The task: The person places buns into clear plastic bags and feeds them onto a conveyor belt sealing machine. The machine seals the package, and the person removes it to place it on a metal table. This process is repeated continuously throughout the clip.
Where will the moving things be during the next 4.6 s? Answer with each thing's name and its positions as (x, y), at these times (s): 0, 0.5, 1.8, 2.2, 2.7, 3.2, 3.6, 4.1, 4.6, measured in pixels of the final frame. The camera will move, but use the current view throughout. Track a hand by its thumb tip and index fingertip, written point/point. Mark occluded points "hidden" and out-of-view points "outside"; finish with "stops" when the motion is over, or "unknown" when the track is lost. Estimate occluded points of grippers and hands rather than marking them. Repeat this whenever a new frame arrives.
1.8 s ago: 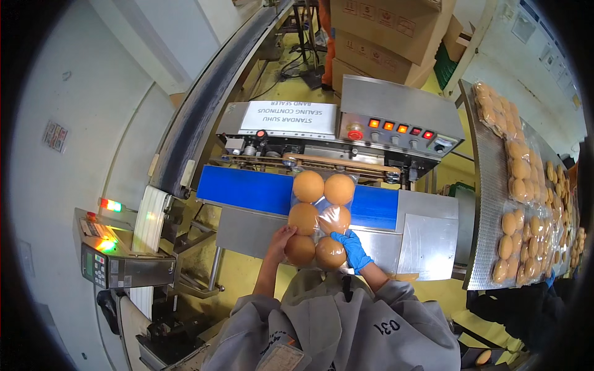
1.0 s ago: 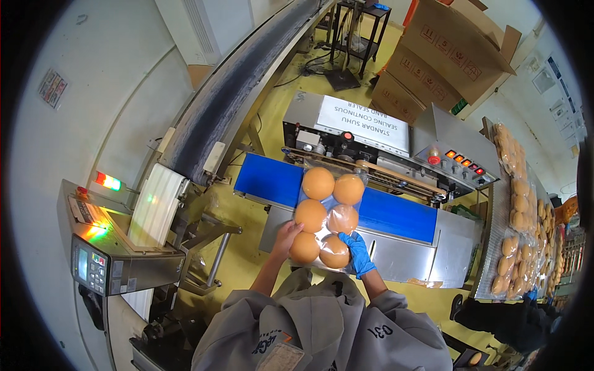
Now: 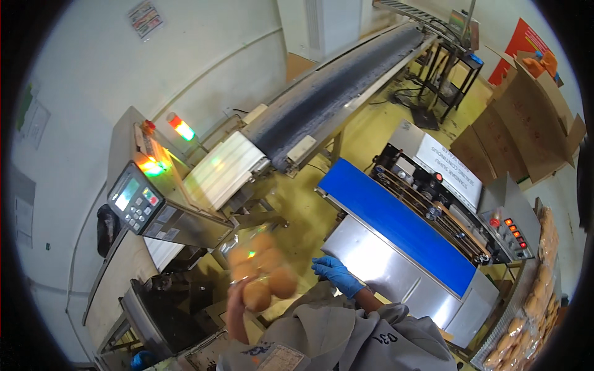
clear bag of six buns: (260, 269) (149, 259) (296, 124) stops
clear bag of six buns: (509, 343) (509, 343) (516, 347) (519, 341) hidden (481, 311) (507, 326) (471, 314) (466, 307)
left hand: (246, 279)/(248, 277) (161, 254)/(162, 257) (504, 323)/(499, 324) (514, 318)/(513, 320) (538, 315)/(539, 314) (439, 335)/(443, 332) (474, 333)/(478, 331) (477, 262)/(474, 264) (471, 259)/(469, 260)
right hand: (317, 266)/(315, 263) (325, 269)/(323, 263) (503, 340)/(517, 337) (504, 344)/(508, 344) (536, 329)/(538, 328) (456, 348)/(457, 348) (493, 350)/(496, 347) (495, 282)/(493, 283) (489, 275)/(488, 273)

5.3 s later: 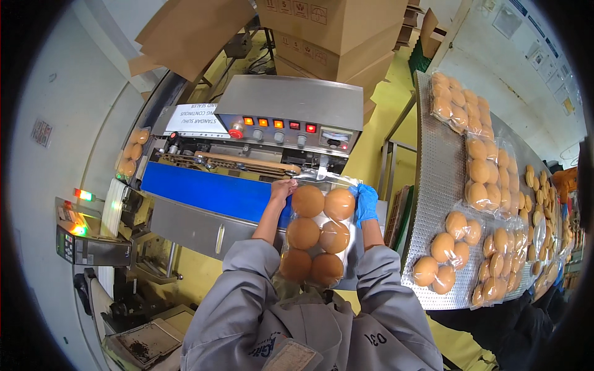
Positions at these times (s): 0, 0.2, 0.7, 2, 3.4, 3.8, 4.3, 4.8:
clear bag of six buns: (317, 234) (303, 231) (245, 225) (131, 200) (85, 262) (84, 279) (120, 197) (120, 197)
left hand: (294, 180)/(296, 181) (283, 179)/(285, 179) (253, 201)/(253, 199) (184, 212)/(191, 213) (126, 288)/(129, 285) (107, 286)/(110, 286) (204, 264)/(209, 265) (356, 253)/(360, 247)
right hand: (358, 185)/(357, 185) (347, 180)/(346, 182) (319, 213)/(321, 214) (214, 221)/(216, 219) (151, 242)/(154, 243) (160, 242)/(164, 244) (265, 219)/(267, 216) (428, 242)/(451, 236)

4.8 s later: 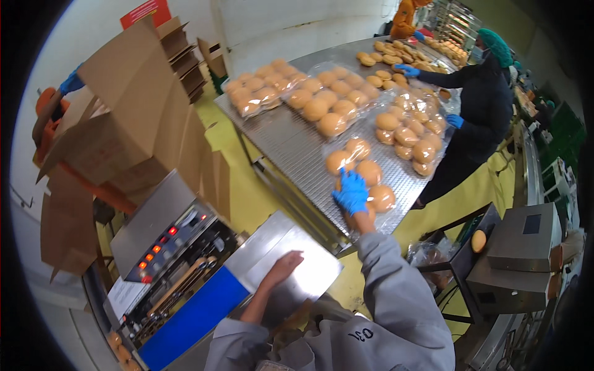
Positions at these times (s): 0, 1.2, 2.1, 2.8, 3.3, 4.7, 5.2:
clear bag of six buns: (360, 178) (272, 265) (275, 259) (293, 274) (279, 273) (264, 281) (243, 299)
left hand: (301, 260)/(301, 253) (271, 293)/(269, 287) (302, 306)/(303, 303) (234, 243)/(241, 245) (231, 254)/(234, 253) (215, 269)/(217, 267) (197, 287)/(199, 286)
right hand: (338, 192)/(347, 169) (329, 229)/(334, 224) (334, 267)/(330, 259) (278, 212)/(285, 214) (261, 214)/(260, 218) (250, 221)/(249, 224) (235, 232)/(236, 235)

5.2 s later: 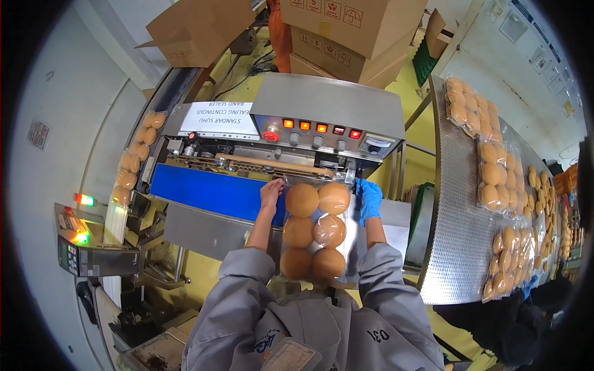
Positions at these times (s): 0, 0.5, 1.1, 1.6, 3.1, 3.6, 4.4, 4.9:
clear bag of six buns: (314, 231) (252, 229) (220, 220) (183, 213) (147, 218) (133, 222) (162, 223) (132, 222)
left hand: (282, 180)/(283, 180) (258, 229)/(257, 220) (221, 223)/(222, 220) (195, 219)/(198, 217) (172, 223)/(168, 218) (174, 231)/(166, 228) (179, 212)/(189, 217) (187, 229)/(196, 223)
right hand: (362, 179)/(360, 182) (289, 239)/(297, 228) (250, 235)/(255, 226) (222, 232)/(224, 225) (173, 218)/(195, 193) (183, 212)/(186, 186) (173, 230)/(172, 216) (181, 230)/(180, 225)

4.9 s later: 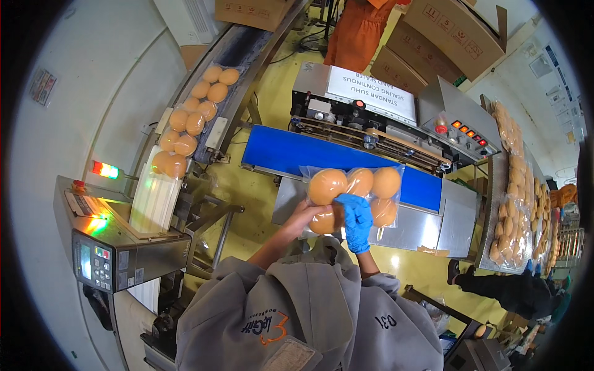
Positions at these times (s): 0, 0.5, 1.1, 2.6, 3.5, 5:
clear bag of six buns: (353, 198) (334, 204) (335, 207) (131, 305) (199, 200) hidden
clear bag of six buns: (505, 232) (505, 232) (505, 232) (505, 232) (505, 232) (519, 213)
left hand: (327, 206)/(327, 199) (287, 204)/(287, 213) (299, 213)/(299, 210) (126, 323)/(128, 341) (384, 237)/(388, 233) (518, 203)/(516, 202)
right hand: (345, 207)/(342, 201) (331, 209)/(337, 193) (393, 201)/(391, 201) (281, 222)/(277, 217) (425, 226)/(418, 231) (532, 213)/(533, 208)

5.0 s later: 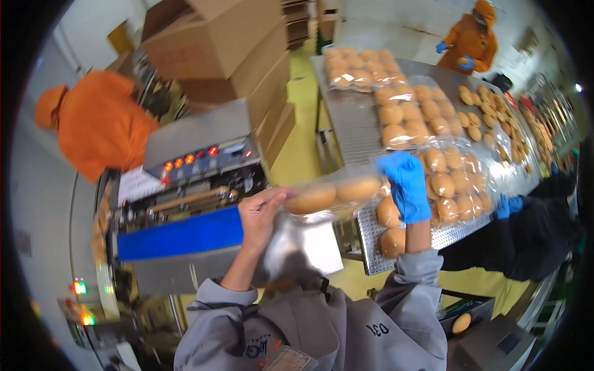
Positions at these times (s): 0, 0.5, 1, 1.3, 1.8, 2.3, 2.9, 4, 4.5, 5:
clear bag of six buns: (332, 195) (298, 226) (285, 227) (281, 246) (288, 242) (290, 238) (257, 244) (195, 255) (175, 258) (161, 260)
left hand: (284, 194)/(289, 191) (276, 286)/(278, 279) (253, 263)/(252, 260) (233, 197)/(237, 196) (250, 200)/(253, 201) (251, 202)/(253, 202) (217, 211)/(219, 211) (185, 262)/(186, 259) (164, 264)/(167, 262) (150, 266)/(153, 263)
right hand: (383, 169)/(381, 159) (333, 276)/(328, 272) (347, 247)/(341, 240) (310, 175)/(304, 179) (296, 182)/(292, 184) (307, 178)/(308, 182) (268, 183)/(268, 186) (198, 261)/(208, 249) (183, 266)/(187, 256) (165, 269)/(171, 260)

